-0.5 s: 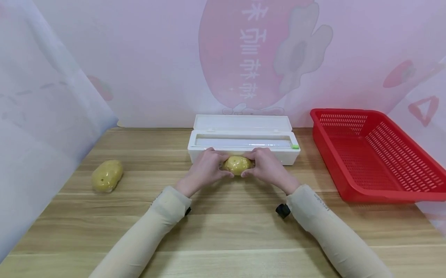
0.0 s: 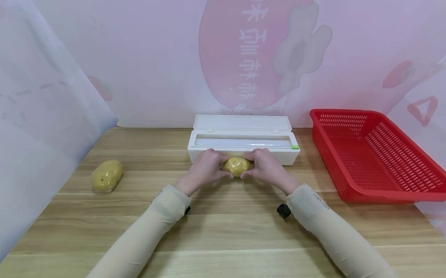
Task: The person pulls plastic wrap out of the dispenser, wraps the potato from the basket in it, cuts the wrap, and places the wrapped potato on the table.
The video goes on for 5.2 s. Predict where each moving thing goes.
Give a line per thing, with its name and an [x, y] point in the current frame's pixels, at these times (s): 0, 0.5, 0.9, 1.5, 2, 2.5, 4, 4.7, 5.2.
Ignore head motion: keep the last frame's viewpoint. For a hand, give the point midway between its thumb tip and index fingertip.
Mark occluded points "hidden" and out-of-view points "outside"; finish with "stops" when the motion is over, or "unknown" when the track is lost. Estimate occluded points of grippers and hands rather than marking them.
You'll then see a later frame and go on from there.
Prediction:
yellow potato: [237, 166] [237, 165] [236, 168] [238, 169] [240, 171] [242, 172] hidden [245, 172] [245, 172]
clear plastic wrap sheet: [237, 162] [236, 161] [236, 164] [239, 167] [245, 167] [253, 166] [271, 173] stops
left hand: [223, 169] [224, 169] [216, 169] [217, 171] [222, 171] [223, 170] [284, 144] [288, 148] [285, 148]
right hand: [232, 170] [237, 167] [238, 170] [239, 169] [270, 145] [280, 146] stops

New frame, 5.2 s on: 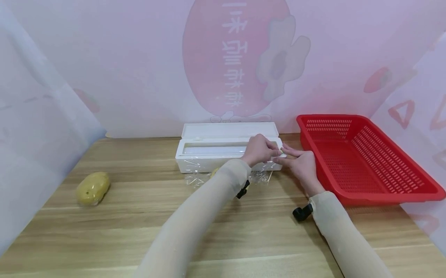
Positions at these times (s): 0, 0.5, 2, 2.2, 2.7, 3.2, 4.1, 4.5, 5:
clear plastic wrap sheet: [211, 170] [211, 170] [211, 170] [211, 170] [211, 170] [211, 170] [226, 172] stops
green slide cutter: hidden hidden [272, 151] [251, 152] [198, 153] [178, 154] hidden hidden hidden
left hand: [272, 153] [269, 151] [261, 153] [246, 153] [191, 155] [169, 156] [180, 159] stops
right hand: [269, 151] [268, 151] [264, 152] [264, 152] [264, 153] [264, 153] [265, 154] [263, 155] [262, 159]

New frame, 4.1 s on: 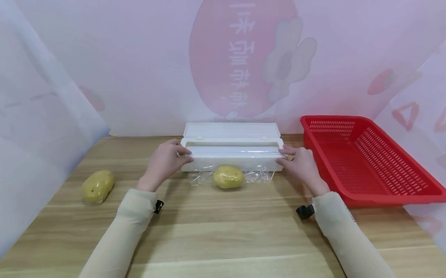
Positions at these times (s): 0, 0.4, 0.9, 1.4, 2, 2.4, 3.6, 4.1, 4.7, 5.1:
yellow potato: [229, 177] [229, 177] [229, 177] [229, 177] [229, 177] [229, 177] [231, 189] [232, 184] stops
clear plastic wrap sheet: [231, 171] [229, 169] [226, 169] [220, 172] [220, 175] [219, 182] [223, 191] [226, 185] stops
left hand: [185, 157] [185, 158] [184, 158] [182, 161] [185, 167] [183, 168] [192, 193] [192, 189] [188, 184] [187, 185]
right hand: [269, 153] [267, 155] [266, 158] [264, 160] [263, 171] [258, 174] [261, 184] [268, 184] [265, 191] [261, 193]

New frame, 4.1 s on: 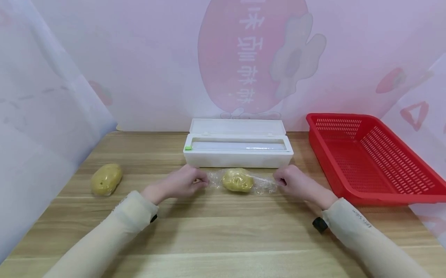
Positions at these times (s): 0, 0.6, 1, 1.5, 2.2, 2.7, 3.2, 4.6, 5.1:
left hand: [199, 184] [195, 180] [193, 181] [192, 182] [190, 178] [193, 180] [196, 180] [222, 178] [222, 178]
right hand: [273, 182] [270, 188] [266, 189] [268, 188] [273, 186] [270, 190] [267, 189] [235, 169] [234, 172]

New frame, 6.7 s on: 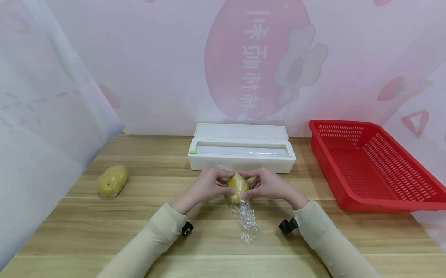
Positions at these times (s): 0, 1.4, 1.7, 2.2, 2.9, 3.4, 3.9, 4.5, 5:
clear plastic wrap sheet: [240, 198] [240, 199] [240, 199] [240, 200] [238, 194] [236, 188] [239, 189] [235, 187] [237, 192]
left hand: [227, 182] [227, 182] [226, 182] [223, 195] [222, 204] [230, 199] [230, 190] [227, 187] [229, 185]
right hand: [230, 184] [230, 184] [230, 184] [243, 194] [239, 203] [237, 190] [232, 193] [230, 186] [232, 182]

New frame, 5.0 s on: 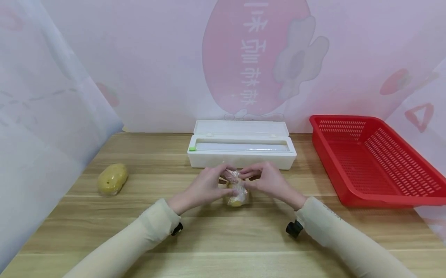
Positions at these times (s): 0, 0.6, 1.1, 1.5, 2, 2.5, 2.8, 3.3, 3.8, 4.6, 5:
clear plastic wrap sheet: [238, 189] [238, 190] [239, 192] [237, 190] [236, 190] [237, 190] [238, 191] [235, 192] [234, 192] [238, 199] [238, 198]
left hand: [229, 182] [228, 181] [229, 191] [228, 190] [226, 191] [228, 191] [228, 192] [217, 186] [217, 195] [217, 179] [220, 191]
right hand: [232, 179] [228, 181] [230, 180] [229, 187] [230, 186] [233, 183] [235, 182] [231, 188] [227, 188] [229, 191] [235, 194]

